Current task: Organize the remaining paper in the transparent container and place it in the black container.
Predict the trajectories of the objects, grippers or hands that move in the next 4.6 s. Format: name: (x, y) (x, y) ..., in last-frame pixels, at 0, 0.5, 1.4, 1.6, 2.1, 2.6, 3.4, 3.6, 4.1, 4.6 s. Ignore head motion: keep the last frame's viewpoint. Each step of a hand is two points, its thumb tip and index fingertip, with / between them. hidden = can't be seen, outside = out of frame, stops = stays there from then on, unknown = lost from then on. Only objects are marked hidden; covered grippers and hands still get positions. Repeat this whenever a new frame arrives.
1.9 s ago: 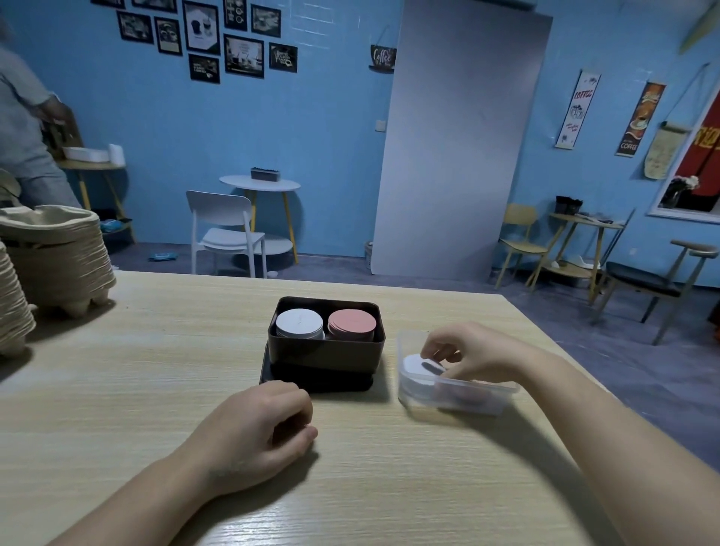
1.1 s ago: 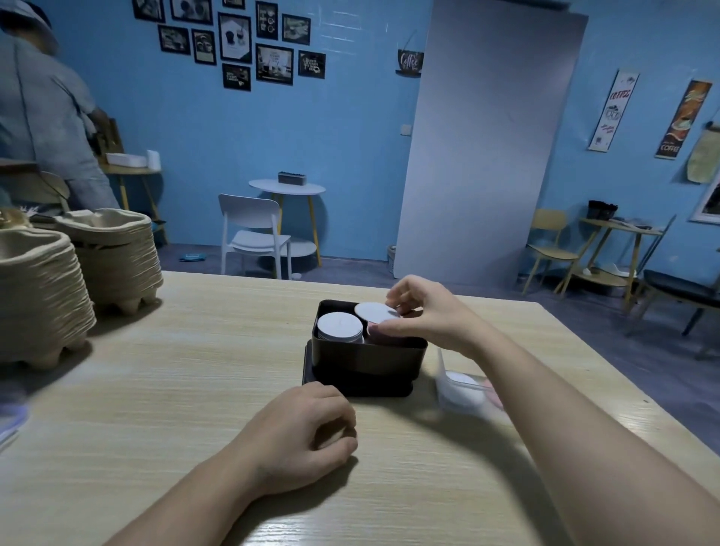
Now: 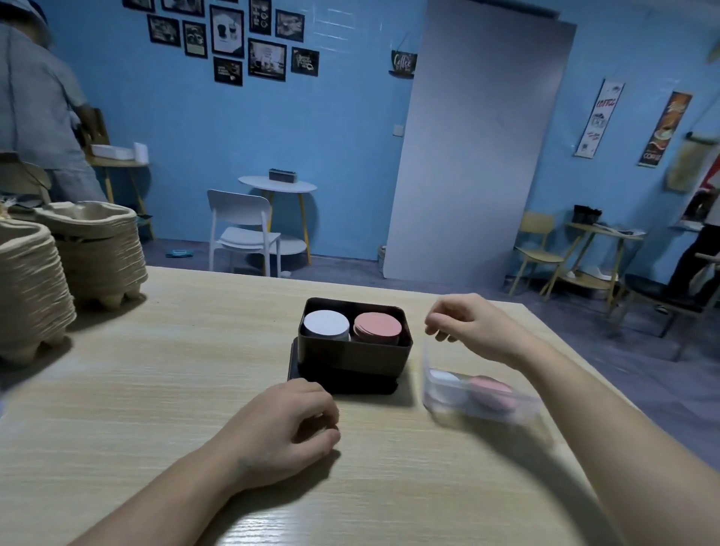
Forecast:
white paper disc: (446, 384) (447, 380) (456, 346) (437, 331) (348, 310) (322, 321) stops
white paper disc: hidden hidden (446, 389) (446, 389) (446, 389) (446, 389) (446, 389) (446, 389) (446, 389) (452, 367)
left hand: (338, 432)/(334, 426) (337, 434)/(331, 433) (351, 475)/(369, 410) stops
right hand: (433, 319)/(433, 330) (455, 398)/(437, 374) (467, 362)/(454, 327) (446, 350)/(436, 307) (356, 324)/(352, 293) (329, 334)/(329, 303) (435, 331)/(436, 334) (459, 372)/(450, 362) (462, 408)/(443, 373) (473, 382)/(452, 344)

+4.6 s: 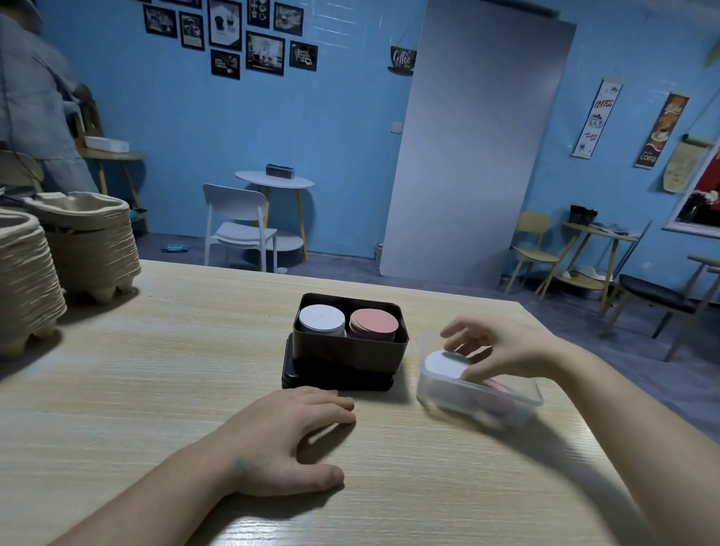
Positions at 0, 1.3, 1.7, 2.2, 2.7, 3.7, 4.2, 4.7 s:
white paper disc: (448, 364) (321, 316) stops
pink paper disc: (493, 395) (493, 395) (493, 395) (493, 395) (493, 395) (477, 400) (475, 399) (467, 370)
right hand: (468, 379)/(447, 341) (328, 329)/(326, 299) (412, 312)/(413, 309) (436, 389)/(427, 365) (465, 386)/(455, 387) (488, 386)/(460, 392) (489, 385)/(454, 392) (470, 382)/(454, 357)

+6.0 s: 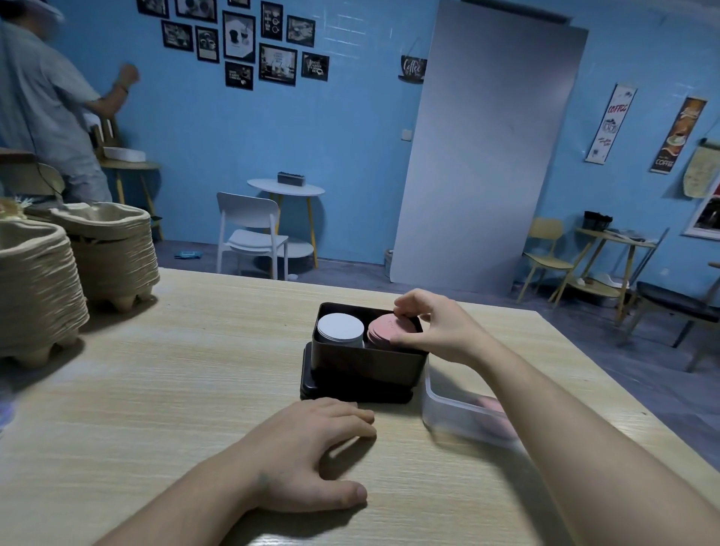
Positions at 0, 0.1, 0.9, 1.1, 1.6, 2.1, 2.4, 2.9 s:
pink paper disc: (497, 415) (497, 415) (497, 415) (499, 415) (490, 394) (449, 339) (414, 318) (391, 326)
right hand: (393, 340)/(395, 310) (392, 338)/(395, 311) (514, 406)/(494, 400) (518, 400)/(479, 399) (504, 411)/(479, 383) (456, 361)/(448, 319) (414, 332)/(418, 305) (391, 342)/(396, 315)

